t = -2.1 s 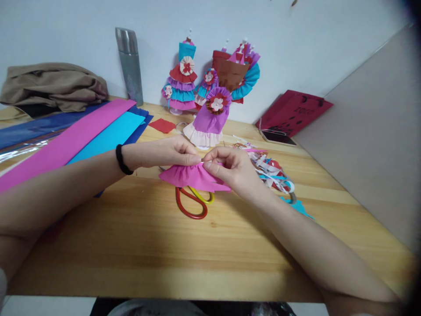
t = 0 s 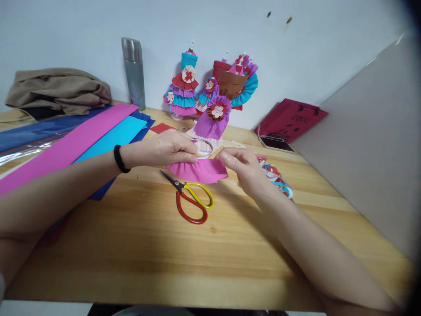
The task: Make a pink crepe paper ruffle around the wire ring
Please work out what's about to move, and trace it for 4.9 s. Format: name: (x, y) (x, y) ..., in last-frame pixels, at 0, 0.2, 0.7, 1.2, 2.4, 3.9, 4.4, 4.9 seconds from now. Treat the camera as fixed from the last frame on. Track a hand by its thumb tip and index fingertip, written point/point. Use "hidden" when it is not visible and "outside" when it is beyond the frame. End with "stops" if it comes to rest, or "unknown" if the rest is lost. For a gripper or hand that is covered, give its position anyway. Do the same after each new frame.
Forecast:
pink crepe paper ruffle: (196, 171) (195, 172) (196, 175) (196, 177) (197, 175) (201, 183) (190, 186) (190, 184)
thin white ring: (203, 147) (203, 149) (206, 150) (206, 151) hidden (204, 150) (203, 162) (202, 164)
left hand: (199, 160)/(188, 165) (201, 161)/(189, 166) (207, 164)/(188, 167) (207, 165)/(193, 169) unknown
right hand: (210, 156)/(222, 171) (206, 162)/(215, 169) (207, 168)/(210, 175) (209, 167)/(208, 174) (210, 166)/(210, 175) (205, 171)/(208, 173) (196, 178)/(202, 171) (198, 173)/(198, 162)

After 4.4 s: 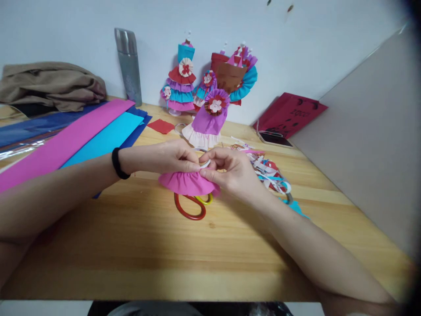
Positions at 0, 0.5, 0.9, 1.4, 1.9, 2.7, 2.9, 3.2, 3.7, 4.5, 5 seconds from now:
pink crepe paper ruffle: (188, 183) (188, 181) (185, 174) (186, 176) stops
thin white ring: (201, 158) (200, 159) (197, 149) stops
right hand: (194, 174)/(199, 167) (196, 169)/(196, 158) (201, 164)/(210, 165) (204, 168)/(203, 173) (204, 164)/(208, 170) (204, 167)/(201, 171) (205, 168)/(202, 175) (205, 166)/(212, 170) (196, 166)/(213, 169) (209, 164)/(213, 170) (205, 165)/(209, 168)

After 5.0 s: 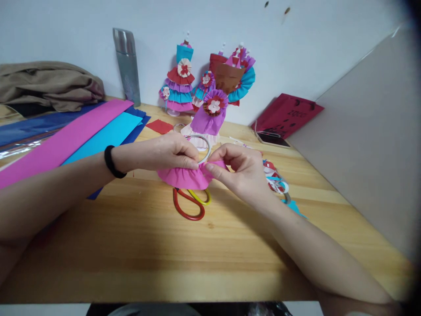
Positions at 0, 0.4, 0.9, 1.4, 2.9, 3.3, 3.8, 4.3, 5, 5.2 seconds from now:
pink crepe paper ruffle: (187, 178) (187, 179) (186, 184) (184, 189) (186, 182) (182, 173) (183, 180) (180, 178) (182, 180) (182, 180)
thin white ring: (198, 149) (199, 151) (200, 159) hidden (205, 155) (196, 143) (194, 150) stops
left hand: (199, 167)/(179, 169) (199, 168)/(183, 173) (195, 173)/(175, 176) (202, 178)/(177, 178) (211, 167)/(183, 170) (198, 162)/(172, 161) (194, 169)/(173, 168) (196, 167)/(175, 167) (198, 169)/(180, 172) (197, 169)/(179, 171)
right hand: (204, 165)/(208, 168) (205, 164)/(211, 168) (202, 173)/(201, 175) (194, 178)/(201, 176) unknown

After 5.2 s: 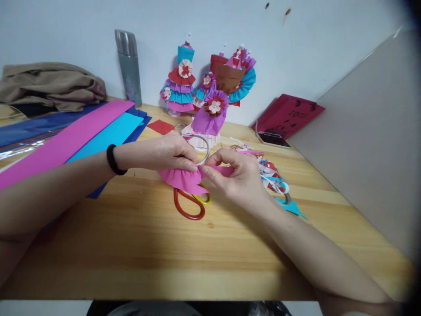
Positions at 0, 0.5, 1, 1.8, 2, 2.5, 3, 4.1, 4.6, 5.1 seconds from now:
left hand: (198, 169)/(180, 171) (197, 171)/(180, 174) (202, 160)/(184, 169) (201, 165)/(180, 166) (201, 165)/(182, 167) (201, 167)/(180, 168) stops
right hand: (201, 167)/(206, 175) (203, 167)/(208, 170) (204, 170)/(202, 172) (206, 161)/(210, 165) (204, 166)/(205, 171) (203, 165)/(206, 170) (202, 167)/(208, 173) (203, 169)/(205, 174) (200, 171)/(205, 179) (202, 166)/(207, 174)

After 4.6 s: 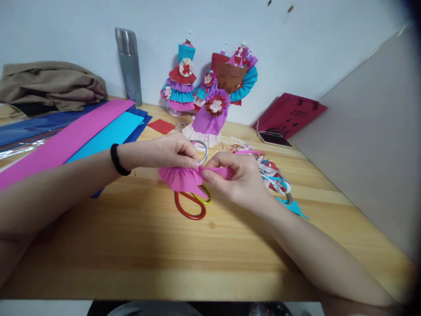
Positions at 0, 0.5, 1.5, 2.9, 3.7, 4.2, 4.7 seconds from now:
pink crepe paper ruffle: (182, 179) (183, 180) (181, 180) (184, 182) (186, 172) (186, 170) (182, 176)
thin white ring: (199, 152) (200, 153) (199, 154) (199, 154) (192, 143) (189, 143) (187, 147)
left hand: (201, 169)/(179, 168) (201, 169)/(179, 167) (199, 170)/(179, 170) (200, 171)/(177, 171) (198, 161)/(176, 160) (193, 159)/(175, 160) (192, 166)/(179, 167)
right hand: (201, 170)/(206, 179) (203, 166)/(208, 173) (206, 168)/(206, 173) (211, 157)/(213, 153) (211, 157)/(206, 165) (201, 156)/(200, 164) (191, 164)/(193, 164)

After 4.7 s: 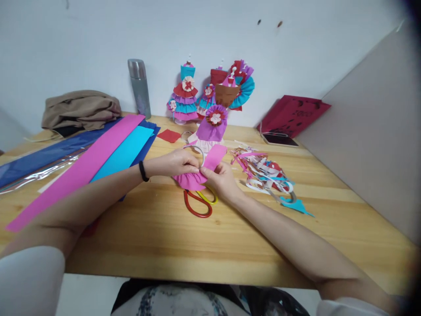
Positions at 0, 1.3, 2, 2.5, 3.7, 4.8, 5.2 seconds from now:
pink crepe paper ruffle: (191, 181) (194, 178) (193, 176) (194, 176) (193, 166) (187, 150) (188, 150)
thin white ring: (194, 156) (196, 157) (196, 155) (195, 153) (192, 145) (185, 129) (187, 128)
small flat pink crepe paper piece: hidden (225, 161) (218, 175) hidden (242, 166) (239, 167) (252, 175)
left hand: (199, 172)/(188, 174) (201, 165)/(189, 171) (199, 162)/(186, 166) (202, 164)/(187, 167) (197, 154)/(185, 161) (193, 137)/(177, 146) (195, 137)/(178, 146)
right hand: (198, 171)/(200, 170) (204, 165)/(204, 170) (202, 169)/(203, 171) unknown

